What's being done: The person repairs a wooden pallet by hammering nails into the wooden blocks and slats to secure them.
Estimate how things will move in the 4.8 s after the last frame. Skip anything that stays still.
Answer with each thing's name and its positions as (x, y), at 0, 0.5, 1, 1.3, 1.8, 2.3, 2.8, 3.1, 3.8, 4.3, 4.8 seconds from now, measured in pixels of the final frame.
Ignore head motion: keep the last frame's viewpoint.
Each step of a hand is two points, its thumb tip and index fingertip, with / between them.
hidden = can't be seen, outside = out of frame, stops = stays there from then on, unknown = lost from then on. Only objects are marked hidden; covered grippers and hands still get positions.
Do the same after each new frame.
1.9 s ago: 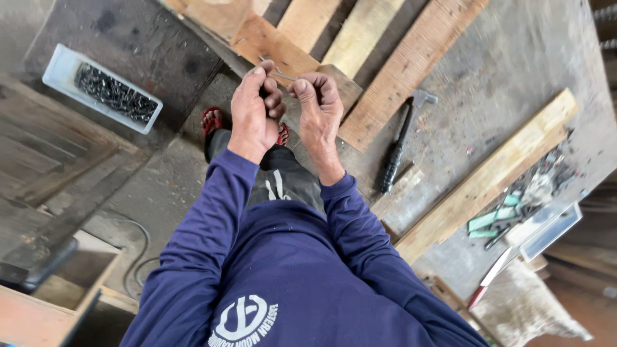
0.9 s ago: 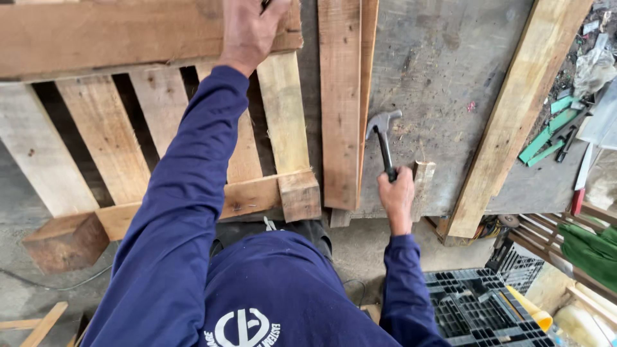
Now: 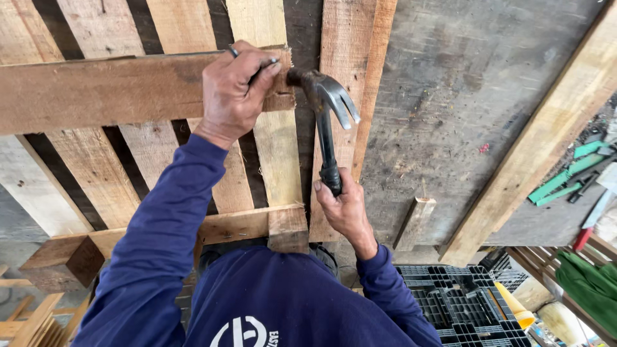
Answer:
claw hammer with black handle: (326, 135) (332, 132) (472, 273) (351, 136) (439, 236) (468, 324) (313, 139) (307, 136) (309, 147) stops
handful of dark nails: (258, 71) (229, 56) (200, 40) (195, 39) (194, 47) (185, 49) (178, 55) (214, 102) (216, 126) (224, 93) (220, 80)
left hand: (278, 64)/(274, 66) (285, 62)/(283, 55) (207, 23)/(217, 27) (200, 23)/(205, 26) (197, 29)/(203, 29) (192, 32)/(191, 27) (170, 32)/(183, 30) (197, 77)/(214, 63) (215, 114)/(214, 109) (252, 90)/(253, 84) (248, 80)/(247, 70)
right hand: (319, 183)/(327, 179) (320, 188)/(330, 183) (337, 215)/(336, 204) (325, 206)/(326, 198) (410, 248)/(403, 220) (347, 254)/(345, 226) (293, 190)/(305, 184) (298, 184)/(306, 182) (294, 190)/(303, 186) (296, 189)/(305, 187) (299, 192)/(306, 186)

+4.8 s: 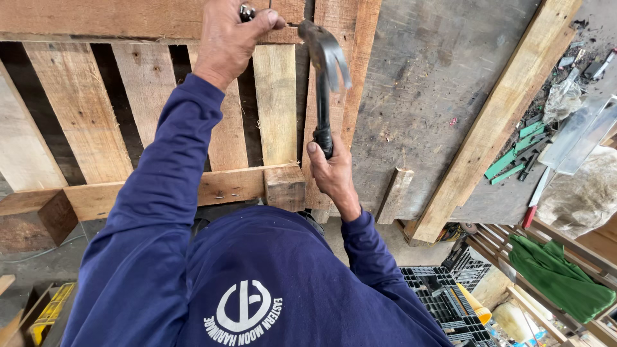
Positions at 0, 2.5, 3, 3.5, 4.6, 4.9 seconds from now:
claw hammer with black handle: (323, 96) (359, 78) (234, 71) (68, 43) (58, 28) (15, 6)
handful of dark nails: (247, 13) hidden (118, 119) outside outside outside
right hand: (309, 143)/(314, 142) (329, 146)/(334, 142) (231, 144)/(236, 140) (99, 118)/(114, 106) (64, 86)/(95, 80) (40, 81)/(77, 77)

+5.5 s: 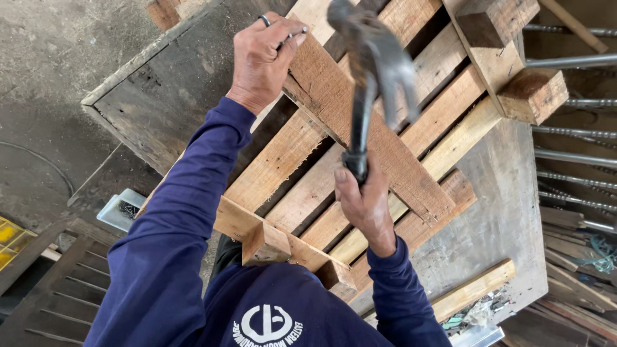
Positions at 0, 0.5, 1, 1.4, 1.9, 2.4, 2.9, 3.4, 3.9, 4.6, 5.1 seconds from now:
claw hammer with black handle: (362, 106) (332, 98) (369, 119) (372, 105) (349, 126) (425, 124) (463, 185) (475, 215) (374, 115) (345, 126) (346, 131)
handful of dark nails: (283, 42) (252, 20) (269, 12) (265, 10) (260, 13) hidden hidden hidden hidden (250, 113) (278, 117)
left hand: (301, 35)/(303, 30) (277, 10)/(281, 10) (298, 5)/(284, 16) (301, 13)/(288, 21) outside/(274, 15) outside/(260, 6) (259, 1)/(250, 3) (253, 2)/(249, 9) outside/(241, 13) (243, 96)/(248, 87) (277, 99)/(274, 101)
right hand: (338, 169)/(343, 161) (333, 156)/(343, 155) (376, 157)/(358, 173) (387, 149)/(361, 165) (337, 180)/(340, 175) (385, 171)/(383, 154) (429, 201)/(435, 163) (436, 261)/(428, 187) (338, 179)/(343, 166) (331, 173)/(333, 167) (331, 177)/(334, 171)

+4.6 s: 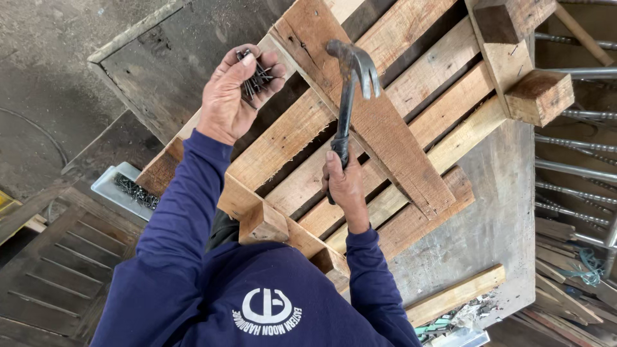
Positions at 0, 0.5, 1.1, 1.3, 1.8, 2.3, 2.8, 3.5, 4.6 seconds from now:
claw hammer with black handle: (346, 106) (346, 111) (348, 119) (358, 124) (351, 104) (354, 82) (345, 91) (406, 107) (354, 133)
handful of dark nails: (255, 75) (282, 82) (290, 42) (289, 39) (291, 46) hidden hidden hidden hidden
left hand: (249, 56)/(255, 47) (283, 63)/(280, 66) (316, 30)/(311, 24) (318, 27)/(313, 18) (318, 36)/(316, 26) outside outside outside (299, 52)/(303, 45)
right hand: (328, 152)/(330, 148) (327, 155)/(331, 153) (327, 162)/(333, 159) (335, 168)/(337, 166) (335, 157)/(341, 152) (364, 138)/(376, 129) (353, 132)/(362, 129) (361, 163)/(364, 151) (338, 172)/(343, 172)

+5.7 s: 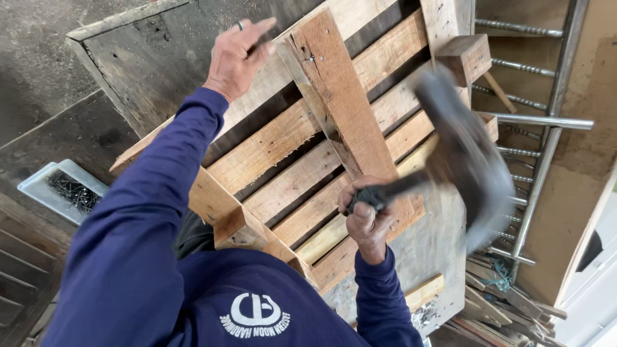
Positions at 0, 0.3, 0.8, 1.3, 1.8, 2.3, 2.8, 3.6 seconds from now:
claw hammer with black handle: (415, 181) (350, 126) (369, 107) (378, 108) (377, 112) (344, 163) (375, 220) (368, 215)
handful of dark nails: hidden hidden hidden hidden hidden hidden (291, 139) (354, 195)
left hand: (280, 48)/(277, 25) (304, 93)/(276, 30) (302, 88)/(271, 22) (293, 83)/(272, 25) (292, 96)/(270, 33) (273, 9)/(265, 13) (297, 116)/(302, 126) (363, 183)/(361, 181)
right hand: (359, 199)/(360, 179) (338, 165)/(339, 164) (352, 156)/(361, 141) (359, 160)/(360, 151) (348, 168)/(344, 164) (324, 201)/(319, 201) (350, 241)/(345, 246) (353, 238)/(348, 237)

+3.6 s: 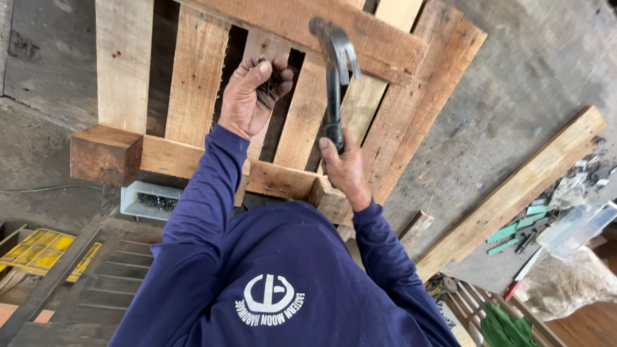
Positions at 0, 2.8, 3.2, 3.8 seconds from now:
claw hammer with black handle: (334, 96) (308, 39) (360, 62) (333, 83)
right hand: (322, 136)/(328, 137) (307, 92)/(316, 93) (317, 104)/(325, 94) (325, 131)/(328, 134)

